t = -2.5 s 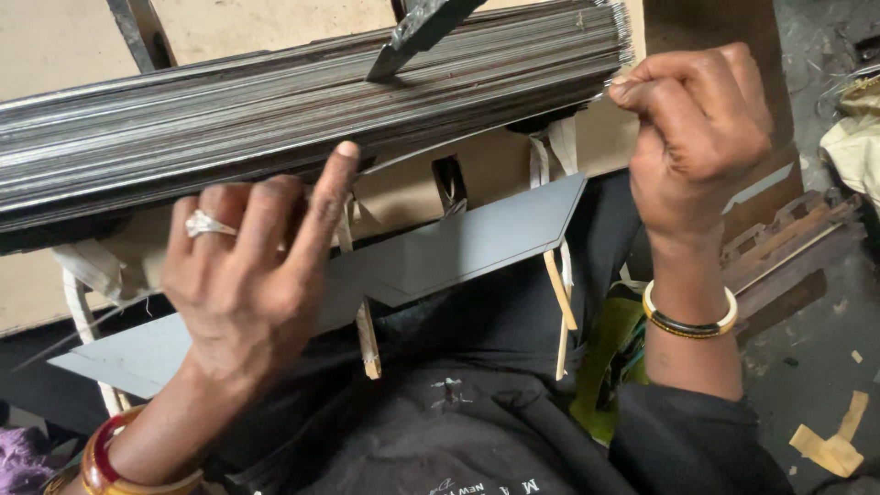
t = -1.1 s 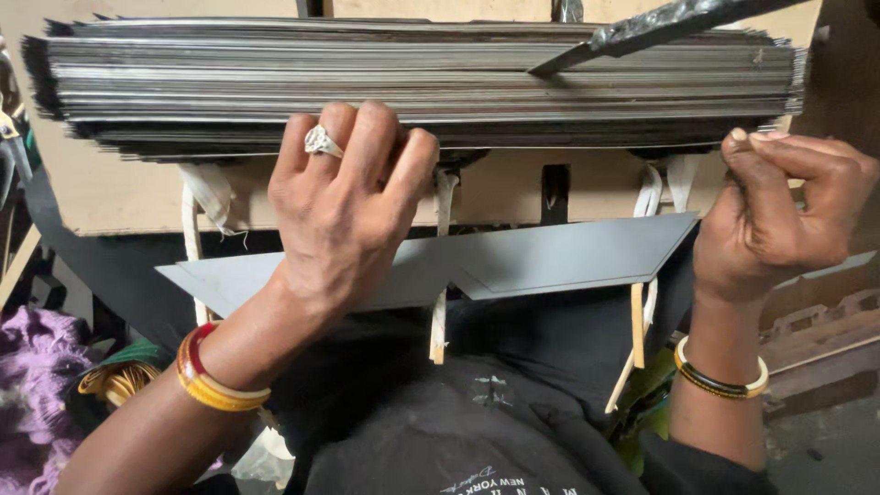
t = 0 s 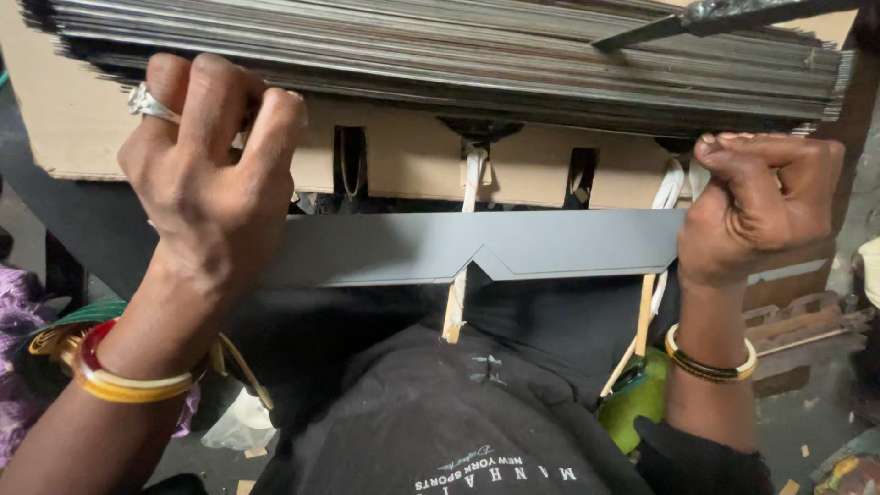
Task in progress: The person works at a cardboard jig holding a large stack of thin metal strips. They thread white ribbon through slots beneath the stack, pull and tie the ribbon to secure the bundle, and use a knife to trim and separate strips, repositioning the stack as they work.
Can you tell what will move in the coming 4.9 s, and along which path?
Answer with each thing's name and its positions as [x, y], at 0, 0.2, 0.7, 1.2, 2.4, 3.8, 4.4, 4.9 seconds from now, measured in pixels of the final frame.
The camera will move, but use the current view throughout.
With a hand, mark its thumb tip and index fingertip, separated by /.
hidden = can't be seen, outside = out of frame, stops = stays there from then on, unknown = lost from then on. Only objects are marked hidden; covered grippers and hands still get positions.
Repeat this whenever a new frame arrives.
grey notched metal strip: [478, 234] [478, 234] [471, 231] [444, 217] [438, 114] [457, 114] hidden hidden
grey notched metal strip: hidden hidden hidden hidden [455, 242] [455, 242] [473, 228] [468, 223]
left hand: [275, 114]/[283, 99] [278, 107]/[288, 89] [440, 279]/[437, 200] [287, 213]/[286, 182] [151, 70]/[145, 64] [227, 100]/[231, 108] [441, 280]/[425, 200] [379, 221]/[416, 194]
right hand: [717, 154]/[704, 160] [708, 151]/[703, 155] [501, 255]/[518, 205] [529, 236]/[530, 216] [548, 117]/[548, 132] [571, 135]/[569, 134] [496, 265]/[518, 201] [701, 211]/[678, 195]

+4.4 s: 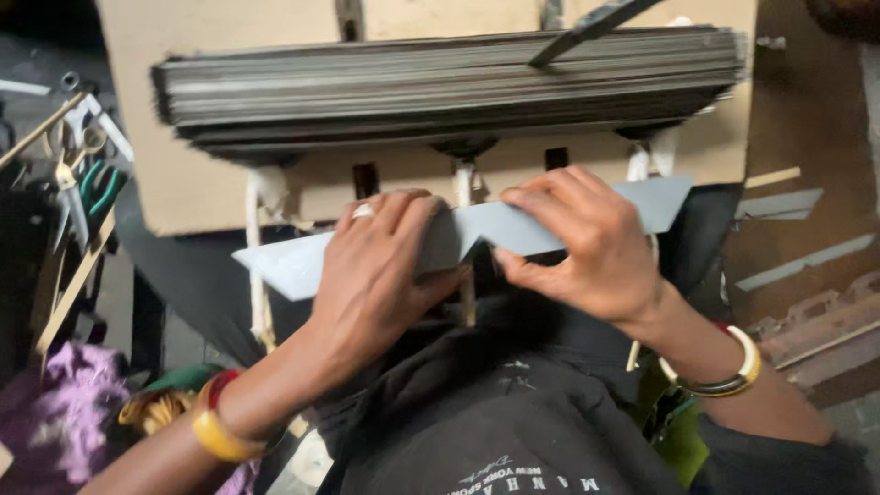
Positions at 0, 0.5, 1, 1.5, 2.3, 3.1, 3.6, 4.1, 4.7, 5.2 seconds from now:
grey notched metal strip: [477, 226] [472, 222] [497, 144] [499, 152] [502, 154] [488, 146] [467, 139] [462, 138] [458, 139] hidden
left hand: [458, 275]/[434, 208] [402, 237]/[427, 207] [443, 150]/[476, 132] [458, 169]/[486, 139] [436, 177]/[485, 143] [445, 140]/[455, 133] [431, 133]/[433, 124] [311, 151]/[327, 144] [302, 152]/[320, 152] [361, 224]/[354, 173]
right hand: [503, 255]/[509, 196] [673, 180]/[647, 170] [722, 115]/[721, 119] [742, 116]/[732, 114] [740, 115]/[727, 117] [721, 124]/[719, 123] [712, 131]/[705, 132] [687, 125]/[682, 127] [679, 128]/[670, 136] [584, 179]/[596, 162]

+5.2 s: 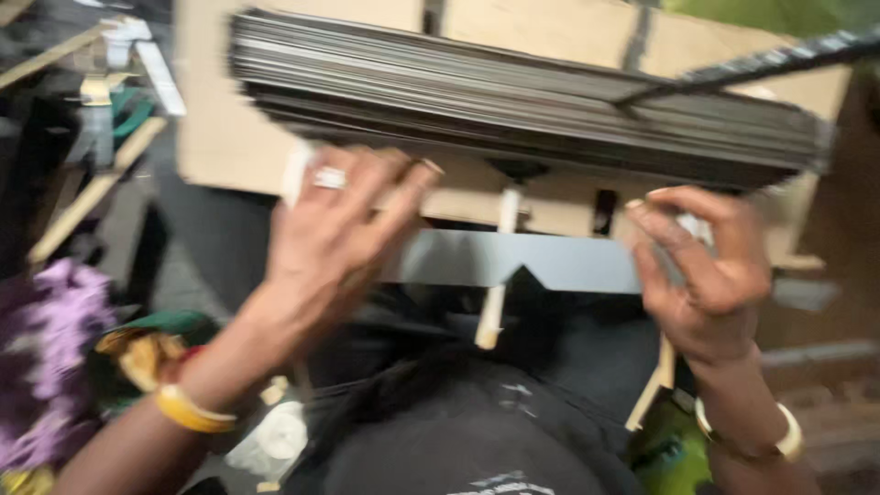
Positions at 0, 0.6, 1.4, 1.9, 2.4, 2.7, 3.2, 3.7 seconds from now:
grey notched metal strip: [523, 254] [482, 208] [471, 148] [497, 162] [496, 159] [497, 159] [496, 159] [518, 161]
left hand: [407, 226]/[415, 176] [277, 143]/[257, 140] [205, 97]/[194, 92] [242, 111]/[252, 119] [256, 118]/[254, 122] [304, 126]/[294, 137] [315, 129]/[311, 136] [460, 162]/[481, 141]
right hand: [634, 230]/[651, 216] [580, 229]/[588, 224] [600, 194]/[583, 174] [605, 182]/[604, 183] [593, 171]/[595, 182] [604, 178]/[597, 180] [609, 184]/[605, 188] [614, 171]/[626, 167]

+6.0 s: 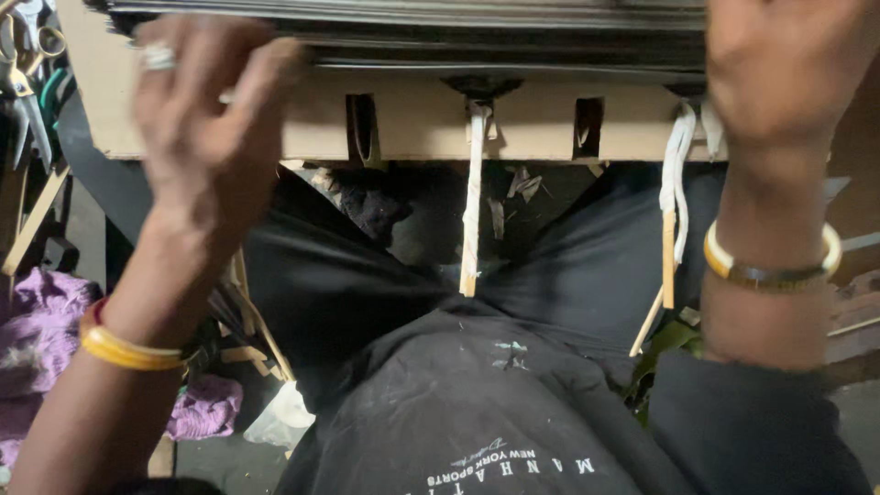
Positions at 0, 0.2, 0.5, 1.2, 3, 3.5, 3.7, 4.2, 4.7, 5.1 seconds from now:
small bunch of grey metal strips: hidden hidden hidden hidden [816, 196] [794, 199] [800, 200] [824, 191] outside [402, 231]
left hand: [274, 74]/[290, 60] [231, 70]/[225, 75] [221, 72]/[225, 90] [217, 48]/[235, 68] unknown

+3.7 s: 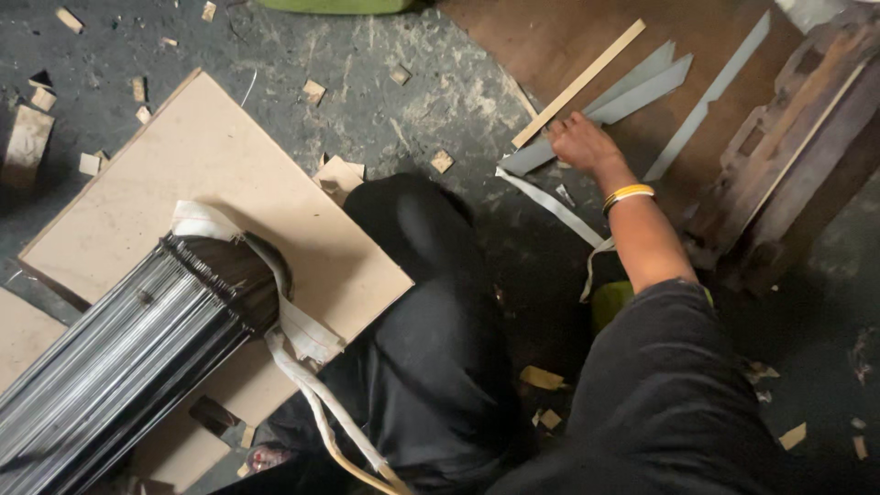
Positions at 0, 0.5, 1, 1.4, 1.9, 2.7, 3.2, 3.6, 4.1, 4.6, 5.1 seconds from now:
small bunch of grey metal strips: [602, 114] [585, 126] outside outside outside outside outside outside outside outside outside
grey notched metal strip: hidden hidden hidden hidden hidden hidden hidden hidden outside outside [93, 494]
right hand: [545, 131]/[543, 124] [589, 93]/[621, 50] outside/[356, 392] outside outside [320, 476]/[255, 435] outside outside outside [283, 278]/[263, 307] [301, 253]/[288, 281]

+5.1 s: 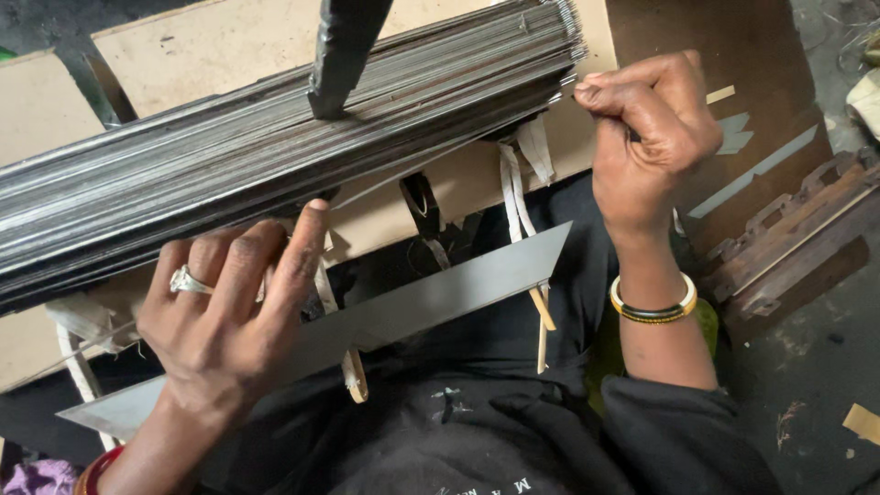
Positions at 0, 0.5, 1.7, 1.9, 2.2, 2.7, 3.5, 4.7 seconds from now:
knife with black taped handle: [346, 48] [346, 48] [419, 147] [428, 220] [420, 234] [431, 42] [422, 37] [422, 37]
small bunch of grey metal strips: [346, 330] [346, 330] [346, 330] [346, 330] [346, 330] [346, 330] [346, 330] [358, 310]
grey notched metal strip: [337, 206] [271, 209] [245, 221] [244, 223] [246, 222] [276, 207] [278, 202] hidden
left hand: [298, 228]/[315, 195] [241, 223]/[231, 190] [246, 219]/[232, 205] [252, 227]/[237, 206] [251, 231]/[235, 206] [259, 220]/[239, 212] [154, 276]/[145, 270] [350, 347]/[320, 303]
right hand: [588, 84]/[588, 94] [594, 95]/[588, 87] [463, 113]/[463, 92] [408, 196]/[410, 188] [389, 206]/[389, 211] [472, 16]/outside [494, 147]/[475, 146] [390, 318]/[384, 274]

